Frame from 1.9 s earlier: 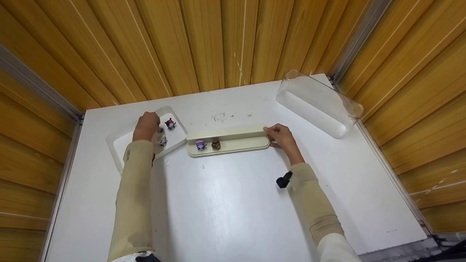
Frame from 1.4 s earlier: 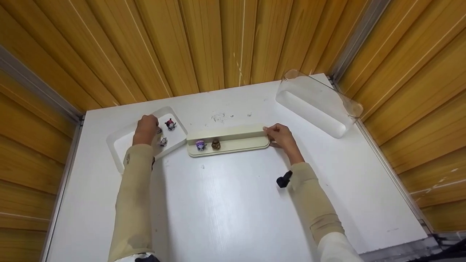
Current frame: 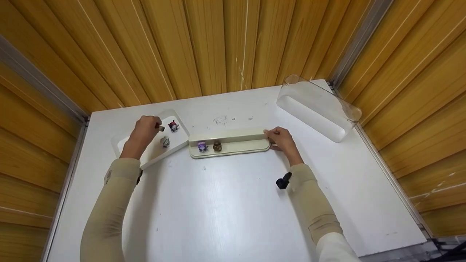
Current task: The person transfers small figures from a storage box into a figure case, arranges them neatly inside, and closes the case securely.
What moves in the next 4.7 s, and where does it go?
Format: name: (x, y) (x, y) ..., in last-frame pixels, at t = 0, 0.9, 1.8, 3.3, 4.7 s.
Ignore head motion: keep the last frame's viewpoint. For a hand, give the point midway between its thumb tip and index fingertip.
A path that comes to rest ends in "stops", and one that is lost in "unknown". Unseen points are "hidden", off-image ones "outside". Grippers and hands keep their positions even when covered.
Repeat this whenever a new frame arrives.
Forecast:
small brown-haired figure in beige: (161, 127) (182, 130) (208, 139) (232, 140) (236, 143)
left hand: (163, 129) (186, 134) (211, 141) (239, 141) (240, 143)

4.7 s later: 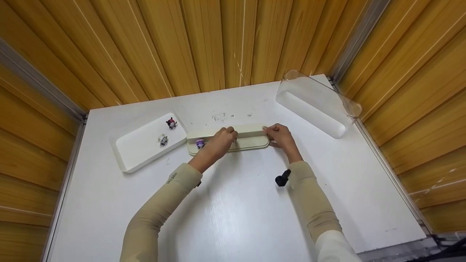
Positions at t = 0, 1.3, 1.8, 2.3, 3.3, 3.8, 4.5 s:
left hand: (238, 140) (237, 142) (238, 142) (237, 142) (235, 145) (237, 143) (211, 129)

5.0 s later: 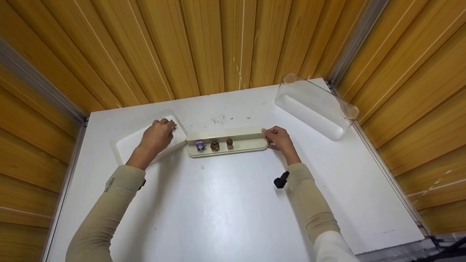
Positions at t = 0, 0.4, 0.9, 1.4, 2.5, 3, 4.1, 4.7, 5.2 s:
small white figure: hidden (163, 142) (163, 142) (163, 142) (167, 142) (166, 142) (162, 135) (169, 133) (169, 133)
left hand: (176, 132) (161, 139) (163, 142) (170, 142) (174, 143) (172, 144) (168, 137) (175, 137) (174, 137)

